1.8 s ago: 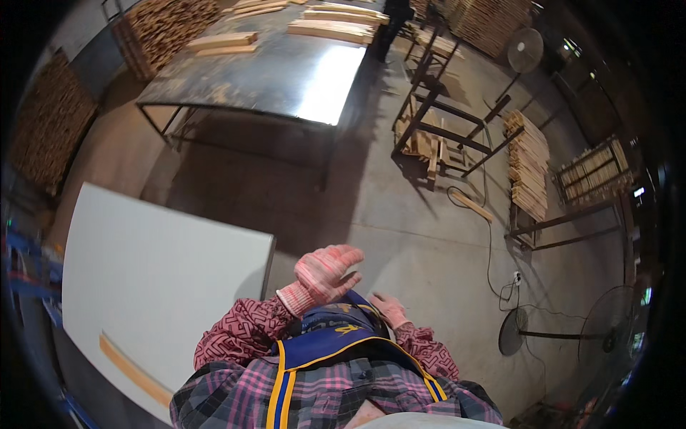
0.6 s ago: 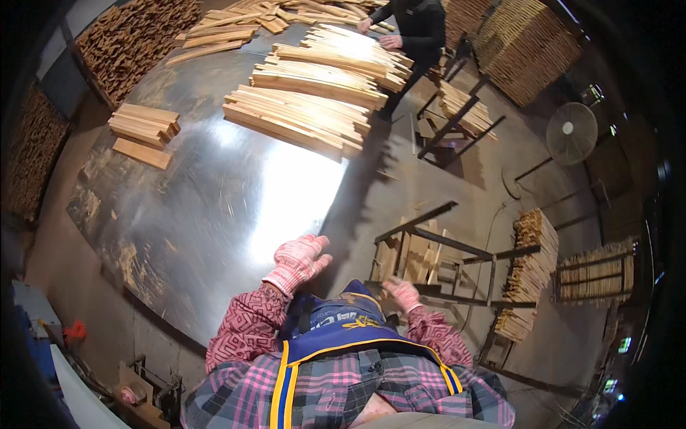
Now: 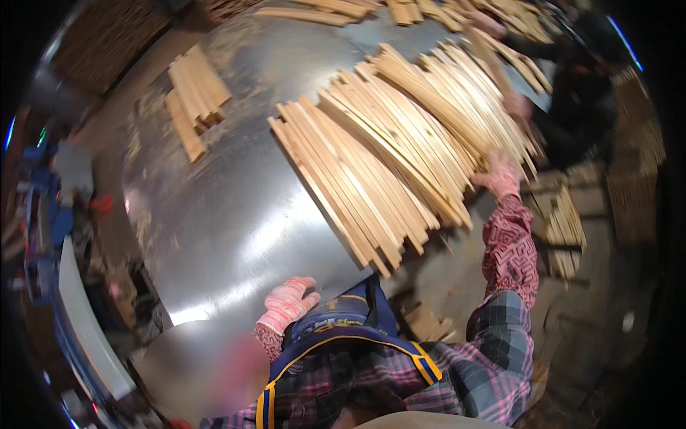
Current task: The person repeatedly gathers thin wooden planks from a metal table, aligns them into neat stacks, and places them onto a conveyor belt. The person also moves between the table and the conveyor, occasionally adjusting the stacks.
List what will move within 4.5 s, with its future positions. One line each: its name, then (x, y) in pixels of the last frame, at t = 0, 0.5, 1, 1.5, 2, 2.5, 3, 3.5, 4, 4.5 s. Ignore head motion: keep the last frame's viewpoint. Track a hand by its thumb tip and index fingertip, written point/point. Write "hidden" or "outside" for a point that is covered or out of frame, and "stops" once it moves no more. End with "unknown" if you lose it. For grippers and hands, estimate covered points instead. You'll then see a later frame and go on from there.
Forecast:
curved wooden plank: (434, 102) (456, 112) (229, 176) (192, 139) (180, 132) (189, 123) (191, 123) (187, 123) (197, 111) (189, 111)
knotty wooden plank: hidden (477, 104) (477, 104) (477, 104) (477, 104) (453, 151) (456, 159) (458, 160) (460, 169) (452, 171)
flat wooden plank: (184, 125) (184, 125) (184, 125) (184, 125) (184, 125) (184, 125) (184, 125) (184, 125) (184, 125) (208, 125)
left hand: (317, 297)/(310, 284) (339, 259)/(332, 248) (241, 244)/(233, 232) (203, 154)/(206, 158) (182, 151)/(188, 150) (190, 151)/(190, 145) (187, 140)/(191, 136) (195, 128)/(194, 131) (206, 119)/(192, 120) (198, 120)/(190, 116)
right hand: (477, 180)/(488, 150) (484, 162)/(495, 151) (248, 255)/(239, 237) (331, 219)/(346, 201) (376, 219)/(408, 185) (423, 210)/(444, 185) (424, 216)/(450, 196) (446, 211)/(460, 196) (438, 209)/(461, 212) (432, 226)/(453, 207)

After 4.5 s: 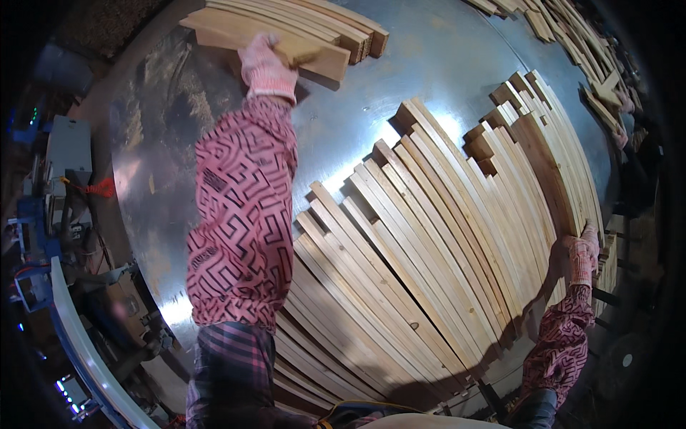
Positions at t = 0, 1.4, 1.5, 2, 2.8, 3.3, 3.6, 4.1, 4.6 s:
bundle of thin wooden planks: (381, 279) (381, 279) (381, 279) (381, 279) (381, 279) (362, 303) (351, 306) (302, 307) (288, 274)
curved wooden plank: (252, 32) (279, 30) stops
knotty wooden plank: (548, 175) (487, 309) (489, 341) (526, 422) (445, 366) hidden hidden hidden hidden
flat wooden plank: (295, 56) (263, 45) stops
left hand: (287, 41)/(259, 38) (432, 367)/(474, 283) (455, 413)/(472, 347) outside/(494, 415) (349, 387)/(338, 382) (326, 317)/(306, 299) (314, 306)/(308, 290) (295, 324)/(284, 305) (283, 313)/(264, 284)
right hand: (570, 242)/(585, 225) (518, 314)/(523, 302) (519, 350)/(546, 340) (514, 427)/(515, 412) (432, 369)/(444, 369) (423, 346)/(430, 331) (403, 358)/(404, 352) (318, 303)/(321, 284) (286, 301)/(307, 257)

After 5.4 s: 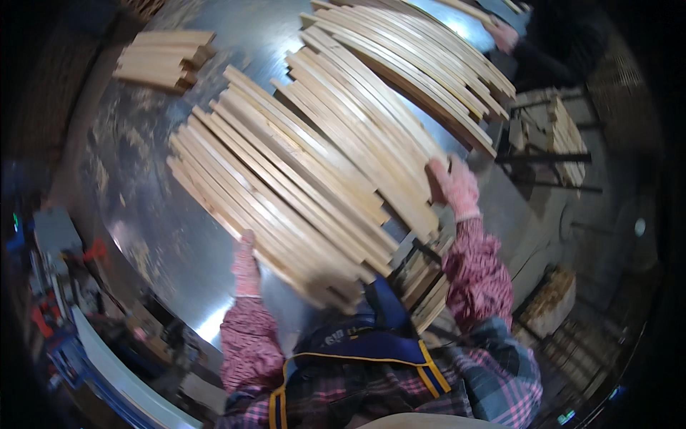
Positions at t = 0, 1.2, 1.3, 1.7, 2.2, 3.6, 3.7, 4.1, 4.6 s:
bundle of thin wooden planks: (311, 177) (238, 331) (240, 329) (248, 330) (255, 338) (246, 334) (245, 351) (253, 343) (252, 345)
pale wooden plank: hidden (256, 315) (256, 315) (245, 307) (257, 309) (184, 332) (194, 323) (202, 328) (200, 324)
left hand: (246, 232)/(250, 223) (207, 331)/(211, 316) (211, 330)/(198, 319) (293, 338)/(259, 322) (260, 334)/(226, 322) (215, 370)/(199, 355) (227, 360)/(215, 346) (227, 357)/(229, 346) (227, 354)/(229, 344)
right hand: (432, 163)/(451, 157) (317, 288)/(343, 243) (316, 280)/(346, 235) (313, 273)/(343, 230) (303, 312)/(316, 272) (302, 318)/(320, 286) (327, 297)/(361, 260) (342, 292)/(367, 251) (334, 300)/(353, 261)

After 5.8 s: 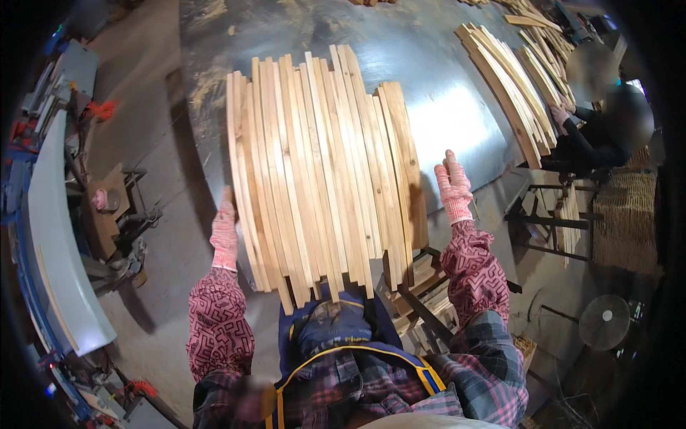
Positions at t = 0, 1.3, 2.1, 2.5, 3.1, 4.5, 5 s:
bundle of thin wooden planks: (322, 177) (326, 187) (282, 189) (238, 213) (195, 109) (93, 183) (97, 183)
few spare wooden planks: hidden hidden hidden hidden hidden (136, 137) (128, 113)
left hand: (228, 201)/(232, 191) (269, 212)/(273, 205) (240, 264)/(244, 240) (184, 256)/(174, 248) (147, 150)/(144, 148) (75, 238)/(72, 228) (79, 220)/(75, 214)
right hand: (438, 168)/(448, 154) (394, 163)/(390, 162) (354, 147)/(342, 145) (295, 139)/(276, 141) (283, 48)/(270, 51) (109, 141)/(114, 124) (106, 103)/(115, 105)

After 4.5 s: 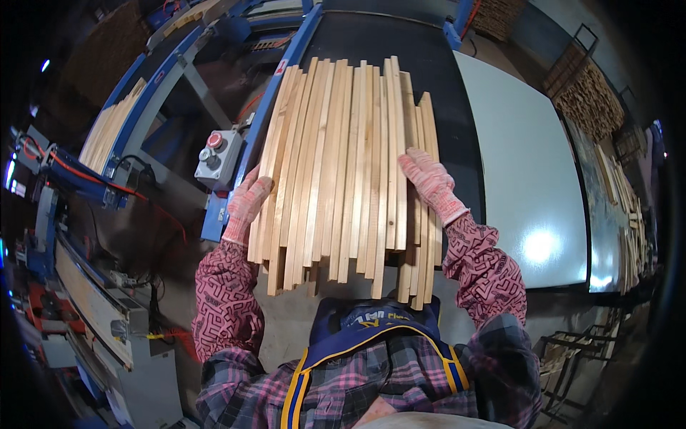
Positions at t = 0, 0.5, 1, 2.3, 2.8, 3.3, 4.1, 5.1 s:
bundle of thin wooden planks: (343, 172) (348, 175) (350, 192) (343, 180) (348, 178) (338, 181) (356, 183) (347, 191)
few spare wooden planks: (427, 193) (437, 166) (442, 183) (427, 199) (439, 196) (429, 197) (451, 195) (410, 144)
left hand: (260, 182)/(259, 167) (291, 178)/(281, 163) (258, 246)/(250, 245) (272, 239)/(269, 228) (269, 214)/(276, 217) (265, 223)/(265, 222) (282, 215)/(267, 201) (285, 197)/(296, 187)
right hand: (402, 165)/(408, 152) (431, 133)/(423, 140) (412, 143)/(416, 160) (401, 154)/(415, 157) (412, 153)/(421, 153) (403, 156)/(416, 155) (417, 162)/(426, 163) (407, 157)/(384, 159)

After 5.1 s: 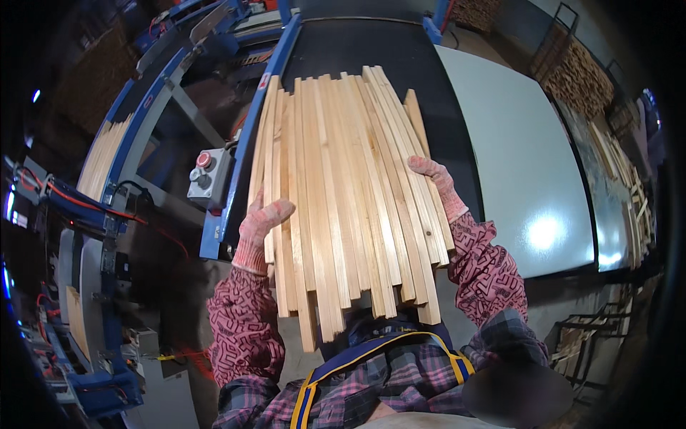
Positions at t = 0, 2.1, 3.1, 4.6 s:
bundle of thin wooden planks: (348, 193) (287, 184) (287, 184) hidden
few spare wooden planks: (421, 145) (444, 191) (426, 165) hidden
left hand: (279, 203)/(291, 192) (214, 206)/(200, 191) (231, 203)/(210, 179) (595, 298)/(596, 295)
right hand: (420, 160)/(391, 160) (445, 190)/(462, 164) (420, 195)/(451, 170) (521, 364)/(519, 363)

